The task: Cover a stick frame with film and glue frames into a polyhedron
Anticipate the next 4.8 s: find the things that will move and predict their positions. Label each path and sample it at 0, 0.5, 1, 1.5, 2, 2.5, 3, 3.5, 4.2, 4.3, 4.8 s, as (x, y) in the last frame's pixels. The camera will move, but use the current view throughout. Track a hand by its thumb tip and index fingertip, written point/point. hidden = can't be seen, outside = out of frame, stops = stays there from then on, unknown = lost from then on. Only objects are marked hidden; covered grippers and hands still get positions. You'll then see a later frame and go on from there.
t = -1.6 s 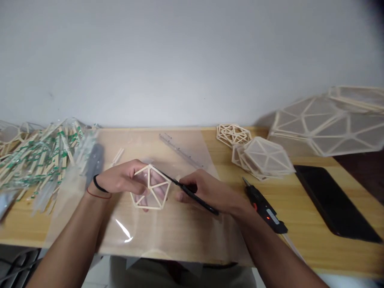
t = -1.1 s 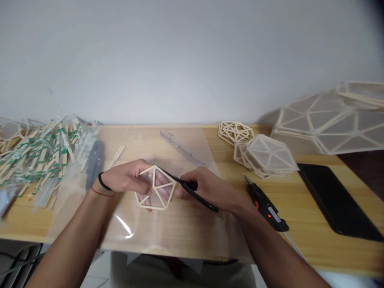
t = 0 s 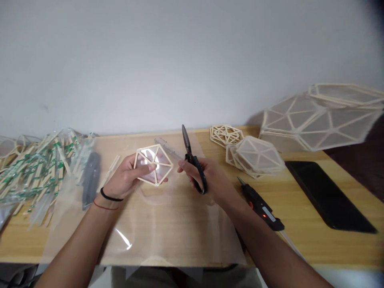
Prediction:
pentagonal stick frame with translucent film: (154, 165) (160, 167) (166, 169) (172, 161) (170, 162) (165, 157) (167, 160) (164, 162) stops
black scissors: (193, 161) (196, 157) (197, 157) (207, 151) (206, 152) (205, 149) (202, 152) stops
left hand: (158, 166)/(161, 159) (164, 171)/(171, 165) (162, 170)/(178, 169) (159, 180)/(167, 147) (159, 160)/(164, 156) (154, 157)/(155, 156) (158, 160)/(158, 158) (165, 165)/(158, 152) (168, 165)/(160, 144) stops
right hand: (176, 160)/(181, 173) (180, 155)/(183, 177) (178, 161)/(184, 173) (184, 154)/(189, 161) (183, 155)/(186, 163) (182, 159)/(184, 154) (183, 158)/(182, 153) (181, 159)/(182, 157) (180, 160)/(182, 161) (179, 160)/(183, 161) (176, 160)/(184, 162)

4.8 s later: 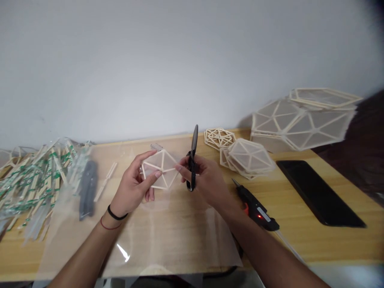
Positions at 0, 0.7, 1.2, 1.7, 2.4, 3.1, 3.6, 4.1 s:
pentagonal stick frame with translucent film: (161, 170) (159, 175) (159, 184) (158, 190) (173, 212) (178, 230) (179, 228) (177, 233)
black scissors: (193, 159) (189, 162) (182, 166) (176, 172) (182, 174) stops
black and orange hot glue gun: (256, 206) (256, 206) (256, 206) (256, 206) (256, 206) (238, 197) (260, 215) (249, 240)
left hand: (162, 172)/(156, 152) (163, 173)/(153, 173) (163, 181)/(157, 176) (164, 189)/(162, 172) (176, 210)/(180, 200) (180, 226)/(184, 220) (189, 247)/(196, 234) (186, 255)/(196, 237)
right hand: (171, 166)/(179, 168) (173, 168)/(177, 170) (171, 171)/(173, 175) (182, 170)/(182, 170) (237, 215)/(232, 204) (232, 206)/(239, 194) (253, 225)/(245, 213) (222, 235)/(217, 236)

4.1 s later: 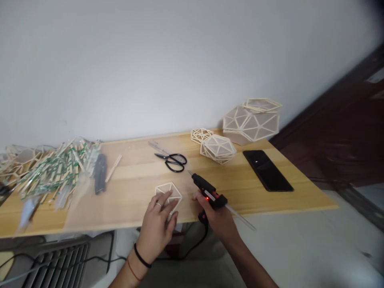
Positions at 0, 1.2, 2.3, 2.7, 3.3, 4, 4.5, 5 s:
black and orange hot glue gun: (208, 190) (194, 189) (197, 215) (195, 218) (195, 219) (199, 216) (201, 212) (203, 209)
left hand: (174, 212)/(180, 200) (176, 207)/(175, 194) (174, 201)/(177, 204) (174, 204)/(174, 210) stops
right hand: (196, 194)/(195, 199) (186, 192)/(183, 192) (195, 221)/(187, 220) (191, 224)/(185, 224) (189, 225)/(186, 227) (192, 220)/(190, 224) (196, 216)/(196, 223) (197, 212)/(202, 223)

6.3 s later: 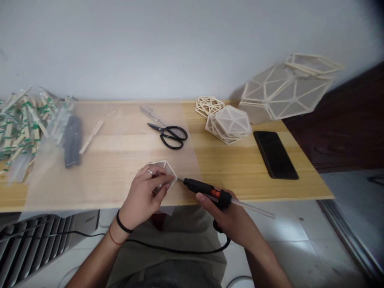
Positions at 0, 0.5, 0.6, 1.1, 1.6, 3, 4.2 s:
pentagonal stick frame with translucent film: (161, 178) (161, 177) (161, 177) (161, 177) (161, 178) (149, 186) (151, 186)
black and orange hot glue gun: (207, 192) (210, 187) (210, 187) (212, 185) (212, 186) (216, 184) (194, 179)
left hand: (168, 183)/(177, 178) (171, 182)/(179, 182) (171, 183)/(178, 182) (166, 188)/(170, 193) (160, 194)/(163, 201) (155, 164)/(156, 166) (141, 192)/(152, 175)
right hand: (196, 193)/(196, 199) (199, 189)/(199, 196) (199, 187)/(201, 197) (201, 186)/(204, 200) (202, 186)/(203, 198) (211, 182)/(207, 196) (179, 179)/(181, 186)

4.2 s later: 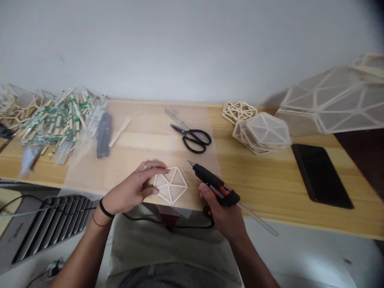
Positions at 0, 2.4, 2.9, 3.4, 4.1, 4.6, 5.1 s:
black and orange hot glue gun: (215, 185) (228, 172) (228, 172) (228, 172) (228, 172) (224, 168) (254, 186)

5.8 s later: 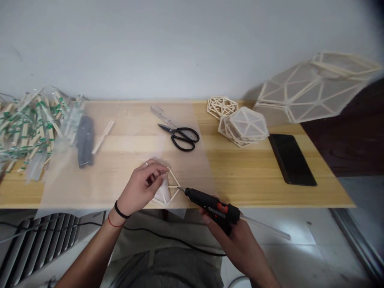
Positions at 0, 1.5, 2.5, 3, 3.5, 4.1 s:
black and orange hot glue gun: (212, 207) (202, 219) (206, 214) (208, 213) (208, 209) (211, 204)
right hand: (203, 212)/(197, 208) (196, 224)/(190, 215) (198, 217)/(199, 231) (199, 216)/(202, 234) (199, 213)/(198, 219) (201, 207)/(196, 205)

